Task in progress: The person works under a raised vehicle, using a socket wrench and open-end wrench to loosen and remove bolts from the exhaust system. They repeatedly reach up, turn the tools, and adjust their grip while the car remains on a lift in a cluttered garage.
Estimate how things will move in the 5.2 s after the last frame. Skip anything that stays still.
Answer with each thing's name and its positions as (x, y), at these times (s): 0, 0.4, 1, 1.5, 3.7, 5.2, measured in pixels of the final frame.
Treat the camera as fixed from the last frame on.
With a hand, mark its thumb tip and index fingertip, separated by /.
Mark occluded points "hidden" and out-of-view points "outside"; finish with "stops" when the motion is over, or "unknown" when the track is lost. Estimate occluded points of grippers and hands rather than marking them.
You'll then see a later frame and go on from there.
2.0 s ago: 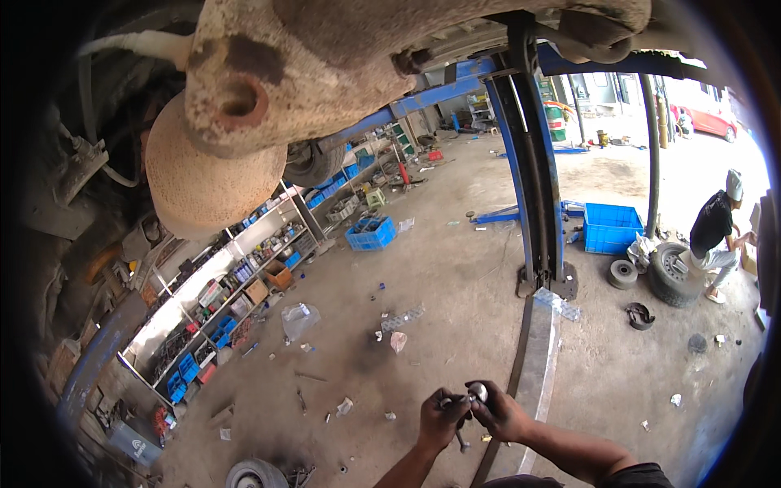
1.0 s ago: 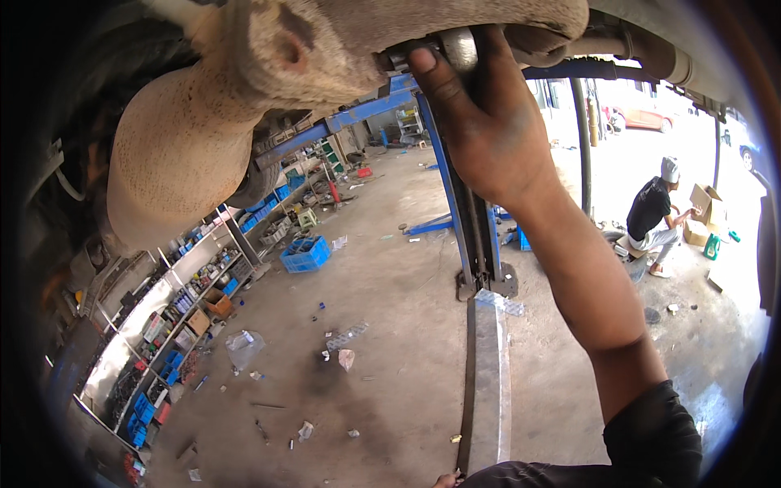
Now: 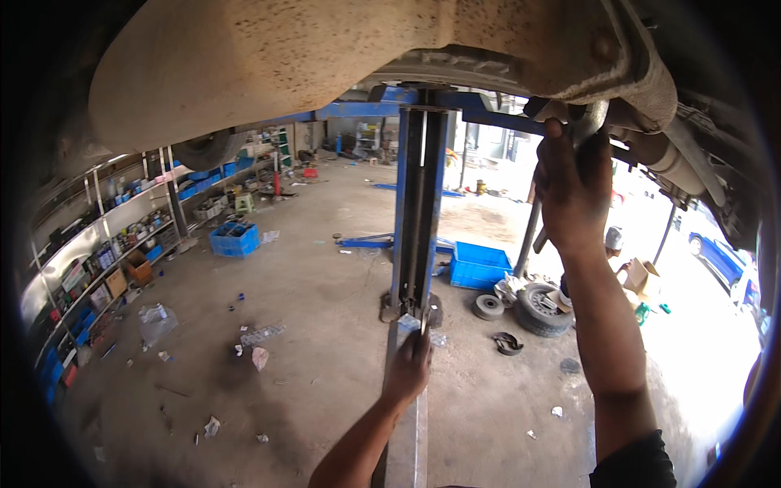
chrome ratchet socket wrench: (581, 137) (575, 163) (550, 141) (528, 127) (562, 144) (618, 194)
silver open-end combination wrench: (423, 327) (463, 117) hidden hidden hidden (514, 112)
left hand: (426, 341)/(431, 344) (468, 145)/(470, 155) outside outside outside (513, 140)/(501, 89)
right hand: (550, 130)/(564, 108) (543, 154)/(535, 191) (533, 159)/(527, 172) (508, 142)/(505, 160) (538, 165)/(551, 140) (586, 241)/(577, 219)

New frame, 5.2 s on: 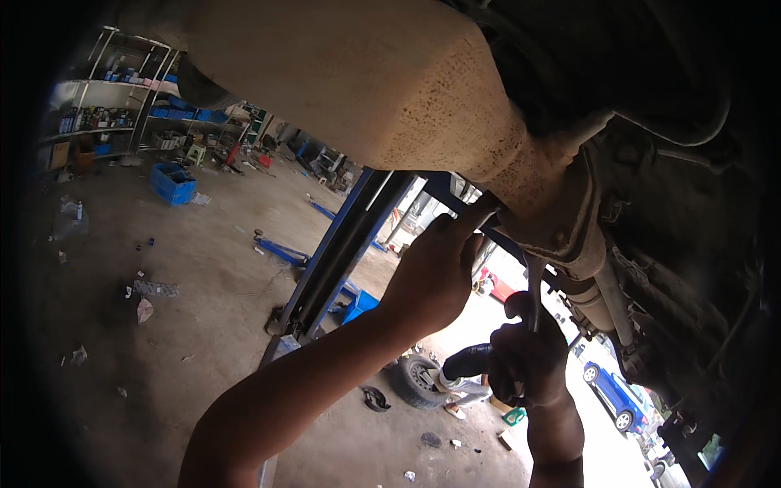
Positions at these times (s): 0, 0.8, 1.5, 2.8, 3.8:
chrome ratchet socket wrench: (535, 307) (503, 274) (493, 274) (479, 292) (446, 289)
left hand: (476, 241)/(488, 202) (472, 251)/(486, 208) (467, 263)/(479, 217) (446, 265)/(462, 223) (403, 244)/(412, 215)
right hand: (496, 332)/(496, 314) (478, 281)/(479, 272) (469, 281)/(471, 269) (449, 303)/(459, 288) (425, 295)/(434, 272)

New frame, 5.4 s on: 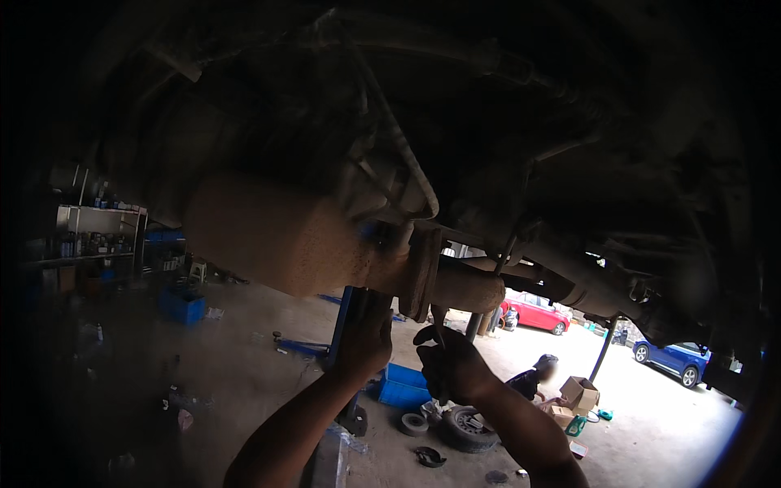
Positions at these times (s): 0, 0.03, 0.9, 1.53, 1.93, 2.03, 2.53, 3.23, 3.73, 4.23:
chrome ratchet socket wrench: (441, 342) (440, 345) hidden hidden (456, 332) (445, 330) (457, 333) (444, 327) (457, 340) (445, 355)
left hand: (388, 324)/(390, 298) (387, 323)/(390, 297) (407, 329)/(405, 295) (407, 328)/(407, 294) (387, 322)/(391, 290) (399, 324)/(398, 290) (387, 325)/(392, 287) (388, 326)/(390, 290) (382, 329)/(391, 293) (385, 334)/(393, 292)
right hand: (424, 350)/(417, 346) (422, 353)/(416, 350) (426, 320)/(425, 308) (430, 314)/(427, 306) (436, 348)/(433, 338) (431, 335)/(429, 323) (436, 349)/(438, 342) (428, 348)/(424, 344) (433, 365)/(433, 358) (421, 367)/(405, 356)

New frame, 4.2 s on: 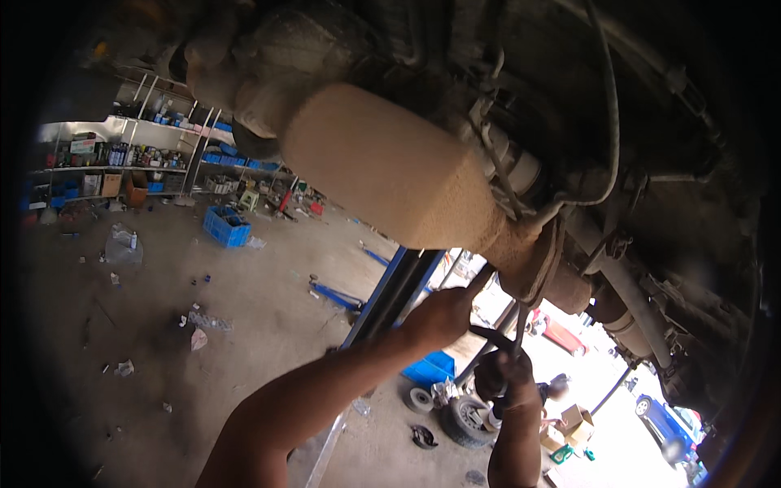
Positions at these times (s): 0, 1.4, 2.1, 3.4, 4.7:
chrome ratchet socket wrench: (517, 344) (497, 313) (491, 298) hidden hidden
left hand: (464, 307)/(483, 267) (467, 298)/(474, 270) (472, 302)/(478, 271) (460, 301)/(467, 269) (438, 285)/(432, 253)
right hand: (493, 350)/(476, 335) (504, 303)/(502, 287) (501, 299)/(508, 277) (490, 299)/(491, 290) (468, 282)/(477, 263)

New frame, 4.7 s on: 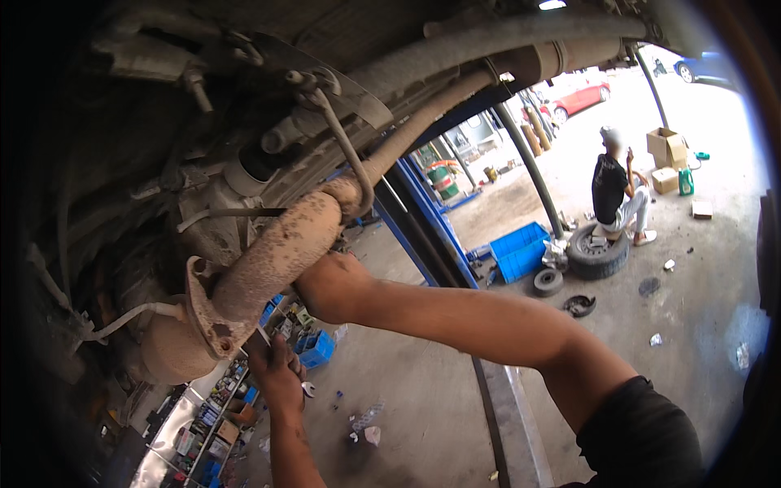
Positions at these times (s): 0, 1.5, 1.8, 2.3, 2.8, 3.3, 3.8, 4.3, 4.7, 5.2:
chrome ratchet socket wrench: hidden (319, 330) (303, 296) (304, 291) (294, 292) (315, 293) (349, 329) (343, 325) (351, 328) (339, 356)
silver open-end combination wrench: (281, 356) (282, 357) (283, 354) (287, 354) (285, 356) (286, 350) (283, 355) (296, 364) (275, 369) (375, 412)
left hand: (281, 333)/(263, 315) (286, 333)/(255, 309) (285, 332)/(258, 309) (284, 331)/(258, 308) (285, 332)/(261, 311) (283, 329)/(263, 308) (284, 330)/(260, 309) (256, 315)/(261, 312) (251, 306)/(256, 317) (330, 363)/(358, 359)
right hand: (302, 295)/(294, 273) (292, 305)/(299, 297) (289, 309)/(296, 297) (289, 299)/(292, 282) (293, 310)/(304, 296) (304, 301)/(311, 280) (323, 305)/(322, 305) (306, 267)/(307, 291) (287, 269)/(290, 267) (326, 366)/(334, 360)

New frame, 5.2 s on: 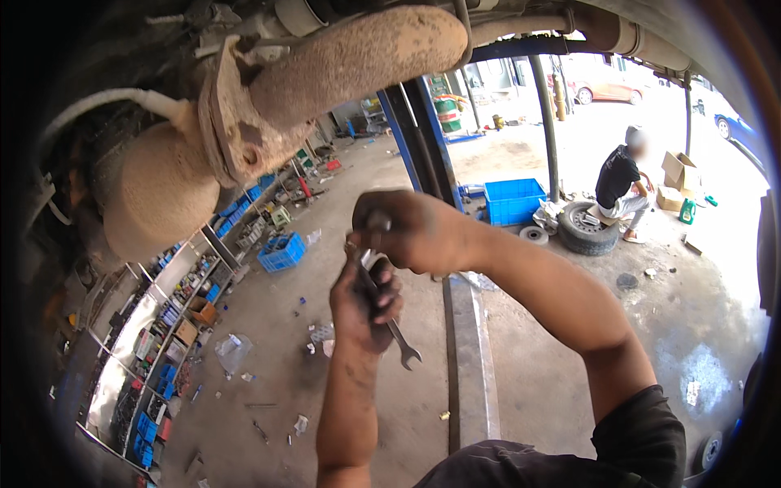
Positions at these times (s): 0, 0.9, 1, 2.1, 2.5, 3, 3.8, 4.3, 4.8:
chrome ratchet socket wrench: (376, 234) (374, 191) (370, 178) (329, 122) (326, 120) (357, 143) (406, 183) (411, 189) (417, 199)
silver open-end combination wrench: (389, 320) (336, 286) (332, 273) (324, 209) (305, 201) (306, 197) (307, 198) (310, 192) (314, 199)
left hand: (343, 250)/(379, 250) (288, 217)/(310, 216) (284, 205)/(307, 203) (267, 152)/(278, 152) (253, 142)/(282, 152) (253, 139)/(285, 136) (262, 137)/(290, 138) (261, 141)/(292, 147) (269, 139)/(290, 145)
right hand: (358, 244)/(364, 240) (343, 177)/(362, 152) (341, 165)/(357, 138) (315, 153)/(302, 113) (311, 150)/(296, 107) (319, 141)/(306, 96) (318, 142)/(306, 99) (311, 142)/(309, 105) (349, 153)/(350, 145)

